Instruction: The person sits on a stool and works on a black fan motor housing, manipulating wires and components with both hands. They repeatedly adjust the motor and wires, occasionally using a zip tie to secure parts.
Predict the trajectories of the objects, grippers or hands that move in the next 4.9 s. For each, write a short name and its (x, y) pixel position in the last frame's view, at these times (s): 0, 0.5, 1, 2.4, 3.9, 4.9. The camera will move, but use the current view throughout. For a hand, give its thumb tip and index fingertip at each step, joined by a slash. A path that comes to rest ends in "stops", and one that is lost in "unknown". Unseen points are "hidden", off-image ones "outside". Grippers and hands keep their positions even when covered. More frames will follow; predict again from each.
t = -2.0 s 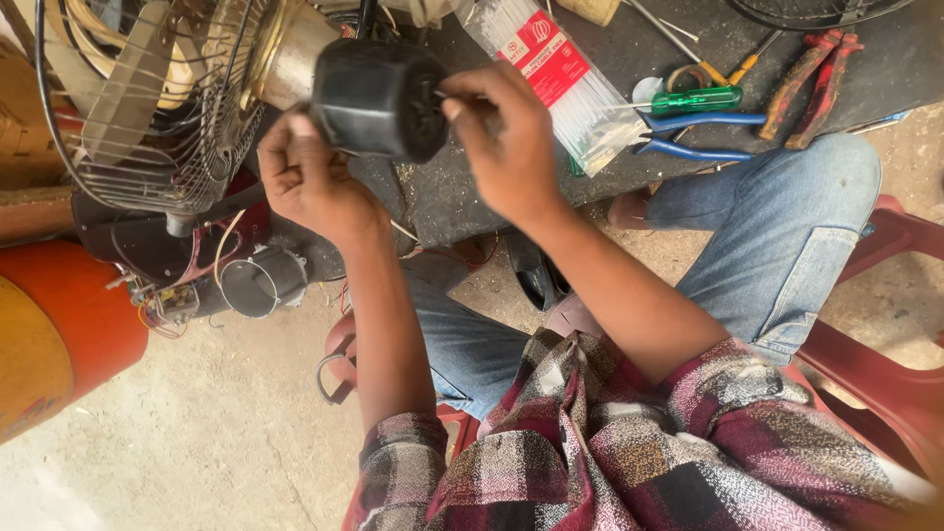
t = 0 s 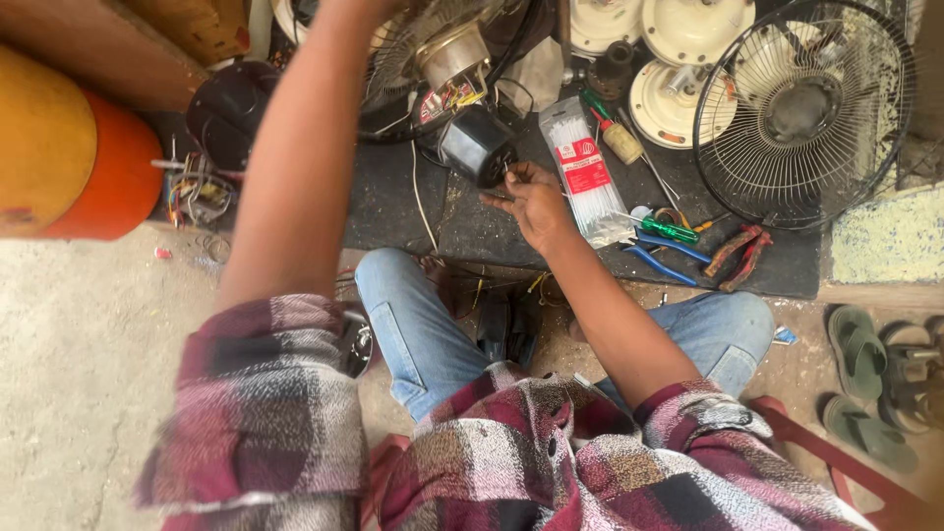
black plastic motor cover: (478, 145) (491, 126) (498, 140) (490, 149) (528, 139) (599, 243)
table fan with metal motor and wire grille: hidden hidden (448, 37) (448, 37) (457, 82) (542, 183)
white zip tie: hidden hidden hidden hidden (559, 178) (633, 291)
right hand: (501, 168)/(501, 164) (516, 161)/(517, 153) (525, 161)/(521, 156) (517, 178)/(518, 171) (550, 179)/(552, 173) (637, 318)/(635, 316)

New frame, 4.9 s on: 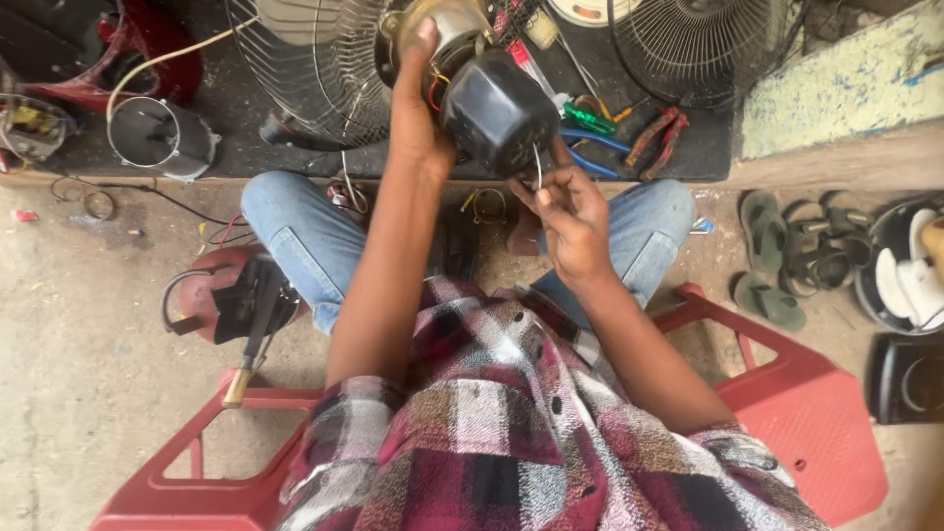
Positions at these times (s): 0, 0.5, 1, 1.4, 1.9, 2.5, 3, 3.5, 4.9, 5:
black plastic motor cover: (499, 112) (496, 124) (508, 173) (497, 148) (495, 150) (490, 149) (492, 147) (488, 147) (495, 134) (498, 130)
white zip tie: (537, 162) (531, 178) (502, 143) hidden hidden hidden hidden hidden hidden hidden
left hand: (423, 36)/(457, 29) (488, 157)/(459, 134) (492, 170)/(471, 165) (444, 127)/(427, 110) (442, 98)/(437, 59) (438, 95)/(431, 64) (453, 91)/(438, 72) (447, 73)/(428, 42) (460, 87)/(446, 59) (468, 94)/(456, 75)
right hand: (543, 191)/(541, 190) (534, 200)/(536, 193) (531, 219)/(530, 188) (525, 194)/(524, 183) (522, 192)/(524, 186) (512, 191)/(514, 189) (506, 188)/(508, 188) (506, 186)/(505, 184) (518, 160)/(511, 158) (523, 157)/(516, 157)

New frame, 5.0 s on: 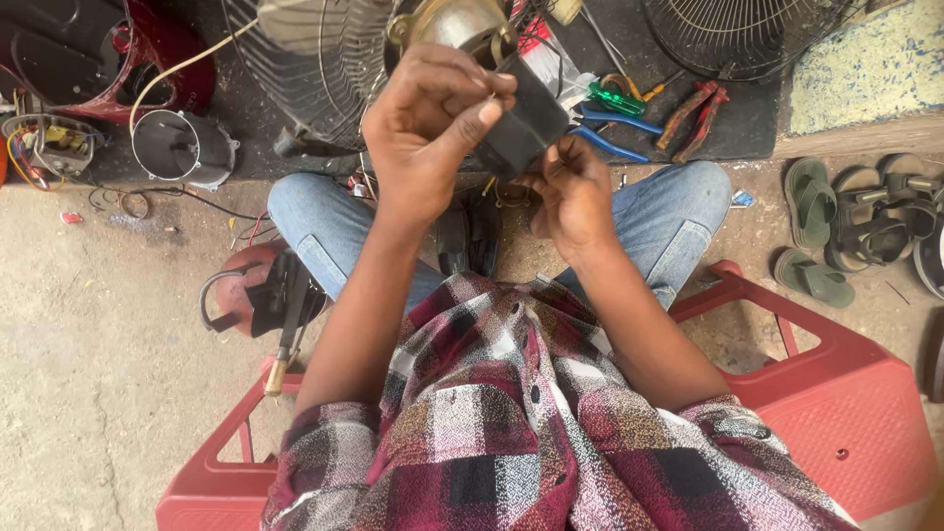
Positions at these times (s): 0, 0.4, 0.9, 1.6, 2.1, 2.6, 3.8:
black plastic motor cover: (522, 121) (514, 117) (518, 110) (543, 131) (536, 127) (520, 131) (511, 151)
left hand: (490, 101)/(477, 82) (482, 88)/(479, 74) (470, 79)/(465, 71) (499, 124)/(519, 117) (491, 144)/(517, 97) (478, 132)/(469, 84) (453, 146)/(460, 124)
right hand: (549, 149)/(541, 149) (549, 149)/(546, 149) (552, 150)/(548, 149) (573, 162)/(575, 126) (591, 130)/(592, 133) (575, 145)/(582, 141) (547, 166)/(551, 156)

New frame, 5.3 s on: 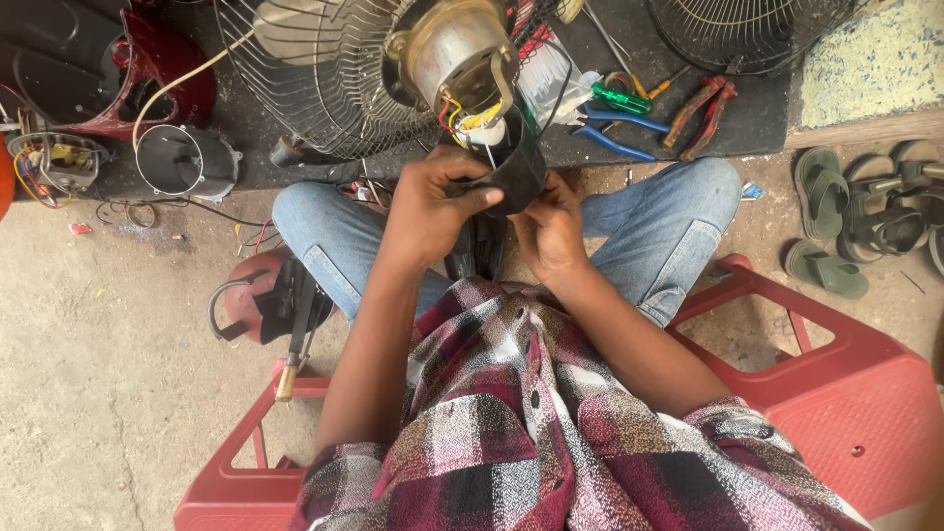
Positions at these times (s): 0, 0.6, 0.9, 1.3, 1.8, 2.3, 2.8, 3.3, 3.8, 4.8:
black plastic motor cover: (510, 165) (505, 165) (497, 157) (503, 155) (500, 162) (495, 154) (488, 158) (498, 148) (523, 111) (546, 110)
white zip tie: (490, 156) (487, 136) (526, 201) (491, 130) hidden hidden hidden hidden hidden (549, 58)
left hand: (499, 198)/(492, 178) (489, 182)/(481, 167) (483, 158)/(478, 154) (492, 174)/(480, 154) (488, 172)/(482, 148) (489, 156)/(472, 131) (476, 118)/(491, 110) (485, 108)/(496, 98) (509, 87)/(502, 75) (527, 79)/(528, 63)
right hand: (518, 195)/(521, 174) (520, 193)/(523, 177) (536, 209)/(552, 154) (538, 197)/(560, 91) (531, 194)/(494, 110) (534, 187)/(506, 106) (533, 188)/(509, 115) (538, 180)/(522, 99) (559, 157)/(551, 127) (593, 127)/(588, 112)

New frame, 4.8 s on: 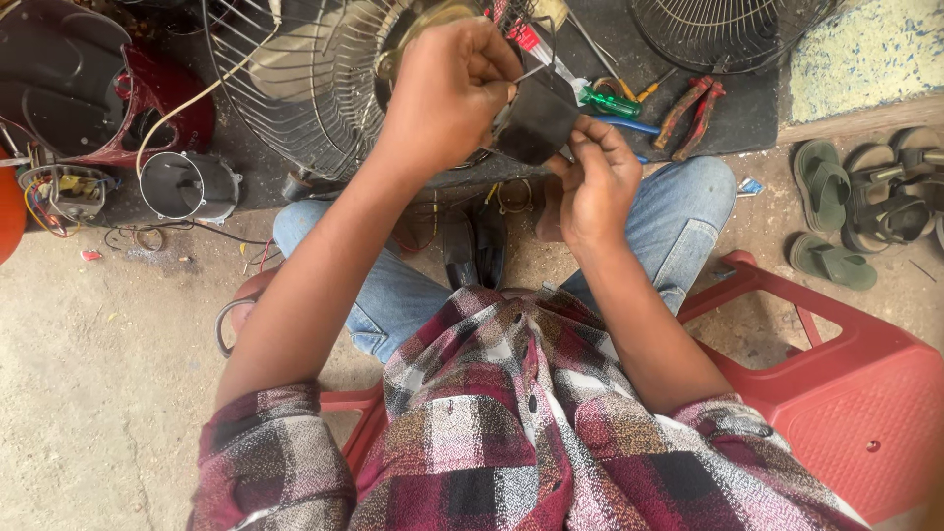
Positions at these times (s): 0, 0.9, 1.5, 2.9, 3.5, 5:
black plastic motor cover: (534, 121) (540, 106) (561, 85) (572, 84) (546, 101) (464, 147)
white zip tie: (529, 72) (536, 62) hidden hidden hidden (472, 204)
left hand: (509, 93)/(509, 78) (519, 81)/(525, 67) (509, 89)/(521, 82) (542, 103)/(526, 90) (509, 168)/(458, 116) (489, 201)/(471, 171)
right hand: (581, 136)/(575, 121) (577, 97)/(553, 92) (598, 95)/(596, 73) (626, 93)/(598, 86) (587, 134)/(578, 131) (551, 251)/(545, 229)

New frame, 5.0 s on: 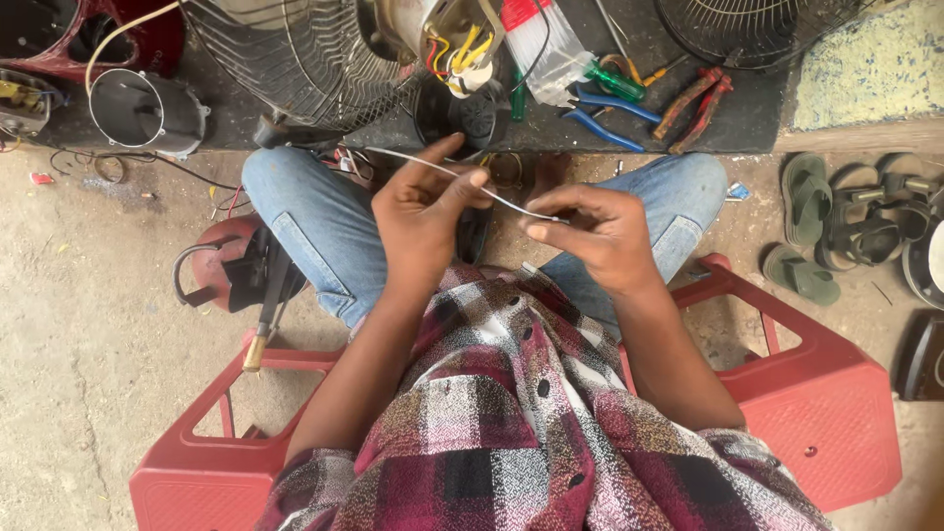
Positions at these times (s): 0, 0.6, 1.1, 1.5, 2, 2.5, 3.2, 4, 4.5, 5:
black plastic motor cover: (457, 115) (457, 115) (477, 139) (480, 142) (485, 148) (488, 137) (450, 106) hidden hidden hidden
white zip tie: (460, 176) (597, 136) (536, 148) (521, 160) (526, 175) (575, 148) (543, 72) (463, 135) (477, 121) (447, 97)
left hand: (479, 175)/(463, 140) (486, 187)/(439, 142) (416, 112)/(436, 119) (422, 112)/(440, 119) (438, 121)/(451, 129) (446, 119)/(448, 122) (513, 137)/(503, 93) (444, 27)/outside (481, 18)/outside (484, 30)/outside
right hand: (536, 235)/(533, 212) (592, 163)/(597, 148) (545, 171)/(544, 160) (537, 172)/(538, 162) (540, 185)/(545, 183) (583, 163)/(589, 158) (609, 74)/(617, 67) (474, 46)/(494, 10) (527, 62)/(544, 31) (493, 56)/(496, 29)

